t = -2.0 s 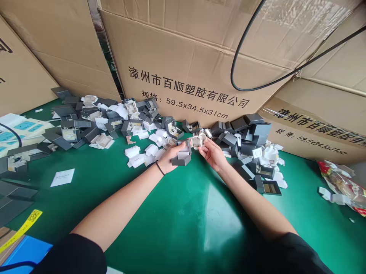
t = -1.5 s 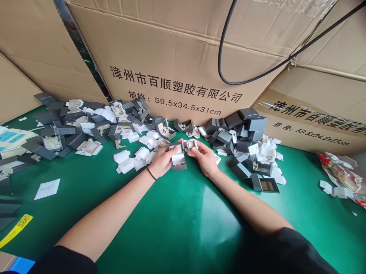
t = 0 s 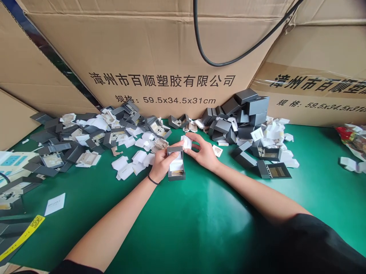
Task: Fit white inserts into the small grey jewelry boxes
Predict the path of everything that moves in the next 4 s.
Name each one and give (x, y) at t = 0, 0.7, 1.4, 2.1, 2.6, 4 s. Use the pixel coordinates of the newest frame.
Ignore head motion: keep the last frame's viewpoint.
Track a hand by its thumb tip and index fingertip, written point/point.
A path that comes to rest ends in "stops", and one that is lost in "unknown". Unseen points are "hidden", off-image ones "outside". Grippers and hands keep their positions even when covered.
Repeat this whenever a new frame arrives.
small grey hinged jewelry box: (176, 163) (175, 156) (178, 152) stops
white folded box insert: (187, 142) (187, 141) (185, 143) (182, 150) stops
left hand: (178, 152)/(182, 145) (173, 151)/(177, 139) (178, 159)/(177, 137) (179, 159)/(173, 133) (180, 160)/(171, 131) (179, 158)/(173, 134)
right hand: (186, 150)/(186, 136) (187, 148)/(187, 136) (186, 151)/(188, 138) (183, 158)/(181, 145) (187, 159)/(182, 149) (182, 157)/(180, 151)

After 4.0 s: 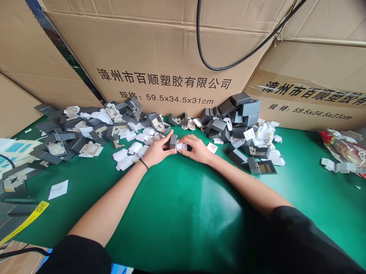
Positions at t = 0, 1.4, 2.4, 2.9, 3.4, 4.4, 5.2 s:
small grey hinged jewelry box: (176, 145) (176, 144) (176, 143) (175, 143) (179, 150) (185, 151) (194, 147)
white folded box insert: (181, 146) (180, 148) hidden hidden (181, 152) (185, 156) (192, 151)
left hand: (177, 152)/(173, 130) (177, 152)/(174, 132) (177, 151)/(175, 131) (176, 150)/(174, 130) (178, 153)/(175, 131) (186, 151)/(186, 148) unknown
right hand: (180, 151)/(178, 145) (179, 155)/(179, 149) (178, 153)/(178, 151) (177, 158)/(175, 148) (190, 144)/(185, 143) (189, 149)/(188, 143) (196, 141)/(195, 137)

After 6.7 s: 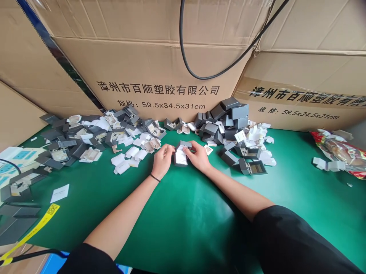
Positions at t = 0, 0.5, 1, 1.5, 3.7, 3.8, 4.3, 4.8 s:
small grey hinged jewelry box: hidden hidden hidden hidden hidden (165, 128) (159, 139) (119, 146)
left hand: (171, 146)/(175, 153) (182, 155)/(182, 146) (181, 156)/(178, 139) (180, 155)/(185, 145) (162, 168)/(169, 162) (162, 169)/(169, 163) (148, 157)/(154, 146) (109, 144)/(122, 141)
right hand: (184, 148)/(184, 147) (184, 149)/(183, 147) (186, 148)/(186, 145) (184, 153)/(182, 149) (174, 131)/(174, 137) (167, 135)/(166, 131) (163, 149)/(163, 147) (159, 136)/(156, 136)

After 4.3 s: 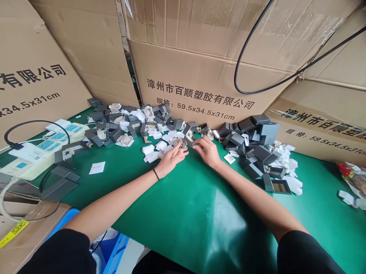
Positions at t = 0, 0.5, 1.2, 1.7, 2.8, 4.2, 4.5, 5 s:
small grey hinged jewelry box: (190, 137) (157, 135) (176, 148) (173, 145) (184, 143) (188, 151) stops
small white liner piece: hidden hidden (181, 136) (181, 133) (201, 140) (187, 150) stops
left hand: (182, 150)/(185, 142) (150, 131)/(159, 131) (170, 140)/(179, 140) (168, 139)/(177, 137) (180, 138)/(187, 138) (186, 146)/(188, 141) stops
right hand: (193, 147)/(192, 145) (188, 135)/(185, 134) (185, 135)/(184, 137) (190, 139)/(182, 134) (205, 143)/(204, 145) (189, 154)/(187, 157) stops

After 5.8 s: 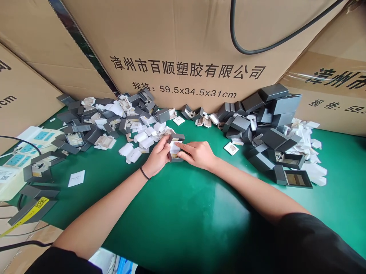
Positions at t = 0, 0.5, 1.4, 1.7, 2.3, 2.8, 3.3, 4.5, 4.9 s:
right hand: (178, 154)/(176, 145) (178, 152)/(176, 146) (176, 153)/(175, 142) (178, 150)/(177, 142) (178, 150)/(179, 149) (177, 150)/(175, 141) (178, 152)/(180, 144) (180, 157)/(181, 152) (177, 163)/(178, 151)

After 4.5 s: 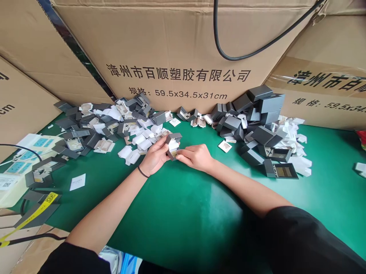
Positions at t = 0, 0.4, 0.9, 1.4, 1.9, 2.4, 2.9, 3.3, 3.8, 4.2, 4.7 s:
small grey hinged jewelry box: (173, 146) (173, 146) (174, 147) (173, 146) (172, 147) (176, 152) (178, 157) (187, 138) (193, 131) (193, 132) (195, 134)
small white liner piece: (173, 145) (173, 145) (173, 145) (172, 145) (172, 147) (175, 153) (177, 157) (186, 140) (192, 131) stops
square white insert pad: (225, 146) (225, 146) (225, 146) (225, 146) (225, 146) (209, 142) (189, 138) (197, 121) (199, 121) (195, 125) (196, 125)
left hand: (170, 144)/(172, 132) (170, 145)/(172, 133) (169, 145)/(170, 133) (169, 145)/(170, 134) (169, 144)/(170, 134) (171, 149)/(175, 139) (173, 153)/(179, 144) (182, 137)/(186, 132) (187, 126)/(191, 120) (187, 126)/(193, 121) (189, 127)/(195, 122)
right hand: (177, 156)/(178, 151) (174, 162)/(175, 151) (174, 162)/(174, 151) (175, 161)/(173, 151) (190, 147)/(187, 144) (212, 151)/(206, 143) (192, 140)/(193, 132) (198, 126)/(199, 116) (204, 124)/(200, 117) (200, 127)/(194, 124) (201, 125)/(197, 124)

